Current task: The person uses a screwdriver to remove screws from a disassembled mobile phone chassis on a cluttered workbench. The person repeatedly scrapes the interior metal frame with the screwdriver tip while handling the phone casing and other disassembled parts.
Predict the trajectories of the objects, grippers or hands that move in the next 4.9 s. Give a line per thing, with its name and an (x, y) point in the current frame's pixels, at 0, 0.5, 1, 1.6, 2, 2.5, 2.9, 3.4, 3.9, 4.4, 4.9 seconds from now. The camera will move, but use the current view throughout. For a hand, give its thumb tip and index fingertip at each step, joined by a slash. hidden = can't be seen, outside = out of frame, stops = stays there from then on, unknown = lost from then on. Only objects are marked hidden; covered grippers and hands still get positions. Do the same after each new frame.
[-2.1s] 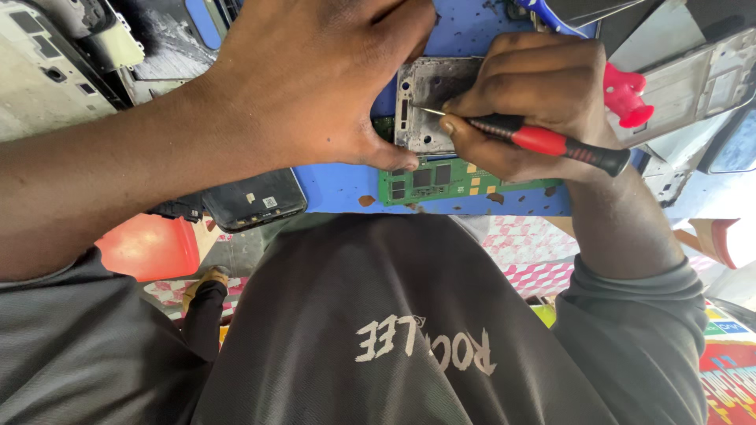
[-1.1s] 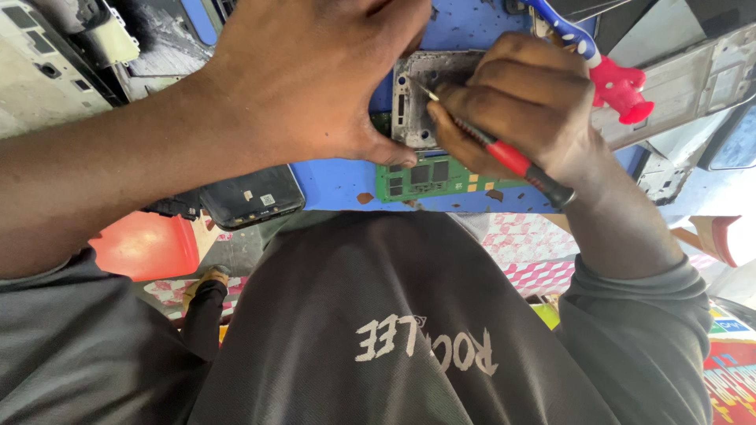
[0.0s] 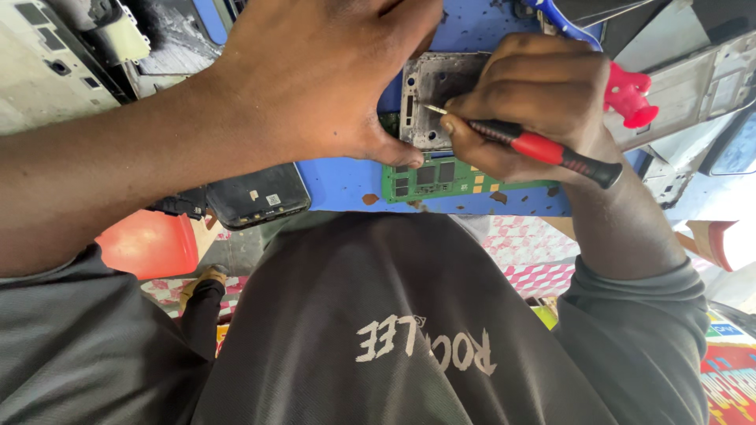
red and black screwdriver: (524, 143) (536, 134) (527, 124) (531, 130) (526, 119) (540, 123) (420, 167) (421, 167) (456, 177) (523, 4) (556, 88)
left hand: (405, 157)/(398, 38) (407, 158)/(398, 37) (405, 155)/(394, 37) (407, 157)/(396, 40) (408, 156)/(407, 22) (408, 162)/(395, 43) (401, 145)/(405, 28) (406, 146)/(482, 11) (455, 141)/(440, 133) (443, 17)/outside (408, 157)/outside
right hand: (449, 114)/(462, 105) (457, 105)/(469, 93) (452, 92)/(469, 84) (450, 101)/(465, 88) (459, 90)/(471, 84) (459, 95)/(466, 79) (435, 106)/(438, 85) (436, 95)/(428, 75) (435, 96)/(444, 56) (569, 23)/outside (519, 95)/(533, 46)

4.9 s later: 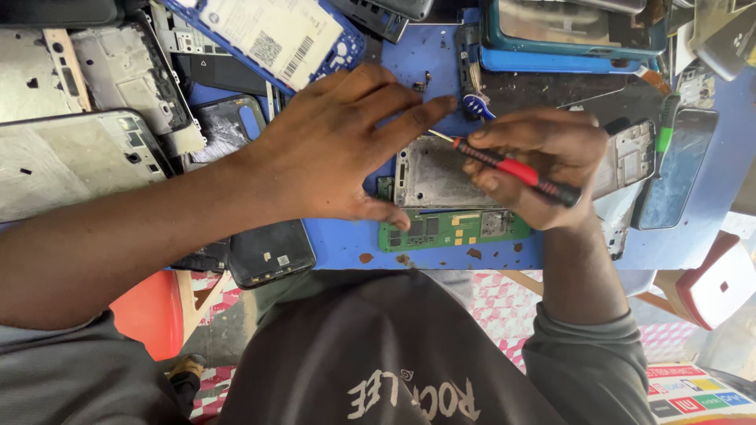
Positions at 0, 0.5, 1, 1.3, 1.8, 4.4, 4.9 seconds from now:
red and black screwdriver: (507, 166) (470, 167) (472, 161) (463, 179) (465, 175) hidden (615, 328)
silver metal phone chassis: (454, 172) (432, 179) (434, 184) (431, 188) (431, 187) (412, 171) (441, 178)
left hand: (396, 225)/(441, 102) (368, 224)/(438, 127) (378, 223)/(406, 143) (370, 230)/(402, 146) (371, 230)/(403, 145) (348, 206)/(374, 128) (389, 218)/(425, 133)
right hand: (480, 172)/(485, 138) (467, 172)/(467, 160) (457, 180)/(424, 170) (454, 192)/(425, 182) (467, 187)/(427, 178) unknown

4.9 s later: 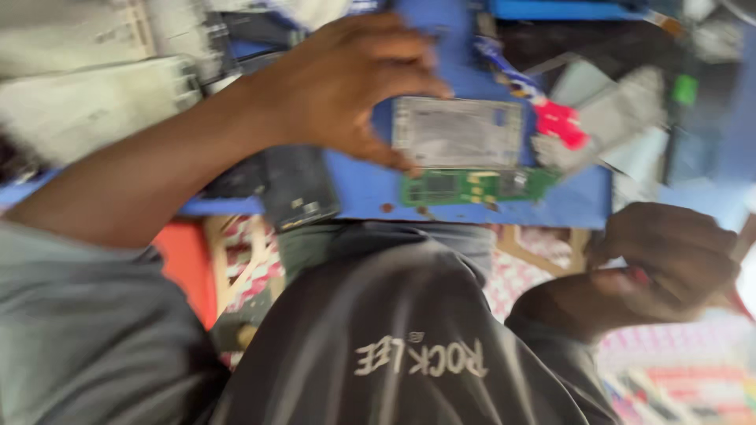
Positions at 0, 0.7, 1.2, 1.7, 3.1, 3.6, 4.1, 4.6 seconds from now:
red and black screwdriver: (638, 277) (523, 211) (504, 191) (378, 355) (300, 201) (311, 165) (319, 190) (455, 207)
left hand: (408, 175)/(441, 89) (78, 115)/(38, 123) (170, 189)/(139, 191) (317, 248)/(291, 251) (330, 266)/(305, 284) (332, 261)/(316, 278) (314, 244)/(310, 265) (418, 311)/(392, 260)
right hand: (613, 227)/(629, 216) (497, 216)/(494, 198) (464, 195)/(471, 173) (331, 361)/(324, 311) (308, 311)/(227, 198) (273, 176)/(235, 185) (360, 160)/(236, 188) (475, 209)/(403, 151)

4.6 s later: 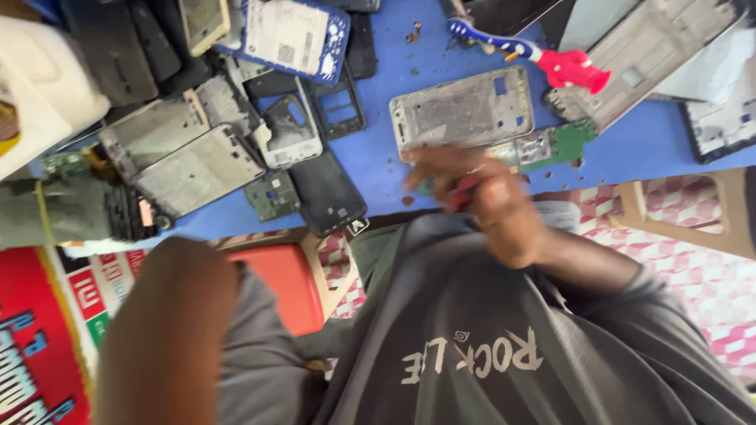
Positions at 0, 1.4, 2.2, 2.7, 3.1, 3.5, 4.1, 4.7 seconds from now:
red and black screwdriver: (467, 187) (488, 137) (493, 144) (495, 143) (497, 147) (494, 145) (493, 142) (482, 137)
silver metal phone chassis: (462, 113) (488, 130) (489, 138) (493, 138) (494, 140) (493, 140) (495, 138) (501, 142)
left hand: (392, 282)/(376, 242) (431, 196)/(443, 109) (432, 204)/(447, 118) (435, 201)/(448, 117) (435, 204)/(449, 121) (435, 205)/(448, 122) (436, 203)/(449, 120) (446, 194)/(459, 112)
right hand: (474, 185)/(414, 146) (495, 151)/(474, 140) (503, 149)/(489, 148) (499, 149)/(493, 148) (503, 148)/(498, 151) (494, 148)/(495, 148) (499, 147)/(494, 147) (481, 149)/(461, 143)

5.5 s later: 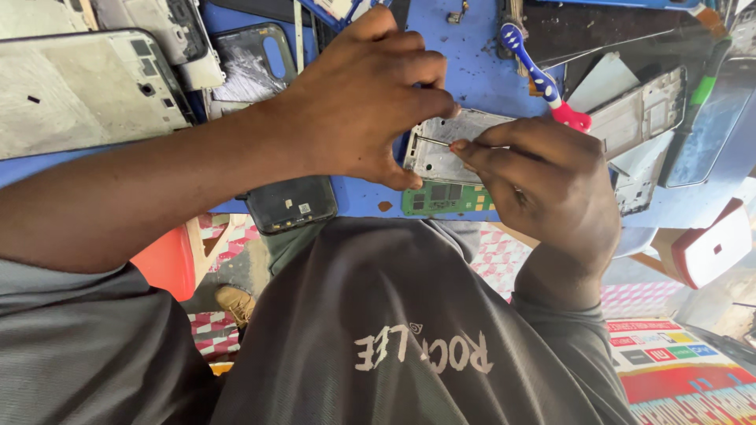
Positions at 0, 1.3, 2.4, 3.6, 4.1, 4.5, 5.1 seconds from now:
red and black screwdriver: (475, 148) (484, 145) (482, 147) (477, 153) (475, 159) (476, 162) (482, 167)
left hand: (408, 189)/(440, 117) (404, 189)/(437, 118) (400, 193)/(428, 120) (400, 192)/(426, 119) (401, 193)/(427, 121) (402, 193)/(426, 124) (401, 194)/(416, 133)
right hand: (469, 153)/(468, 154) (486, 150)/(486, 149) (489, 154)/(486, 147) (477, 161)/(477, 156) (483, 165)/(481, 161) (482, 167)/(480, 162) (486, 173)/(485, 166)

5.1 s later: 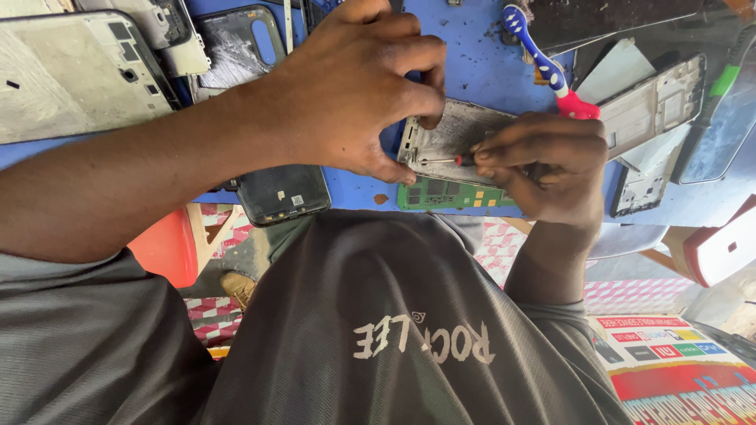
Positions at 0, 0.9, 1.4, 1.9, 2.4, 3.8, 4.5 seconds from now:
red and black screwdriver: (484, 159) (524, 143) (535, 127) (531, 129) (497, 136) (481, 151) (589, 132)
left hand: (400, 186)/(416, 123) (411, 118)/(415, 103) (405, 67)/(426, 47) (407, 58)/(429, 37) (400, 110)/(424, 75) (396, 188)/(426, 97) (398, 183)/(434, 95)
right hand: (489, 166)/(488, 159) (518, 147)/(529, 133) (531, 125)/(544, 112) (523, 123)/(539, 116) (476, 132)/(496, 117) (478, 152)/(477, 143) (584, 164)/(593, 143)

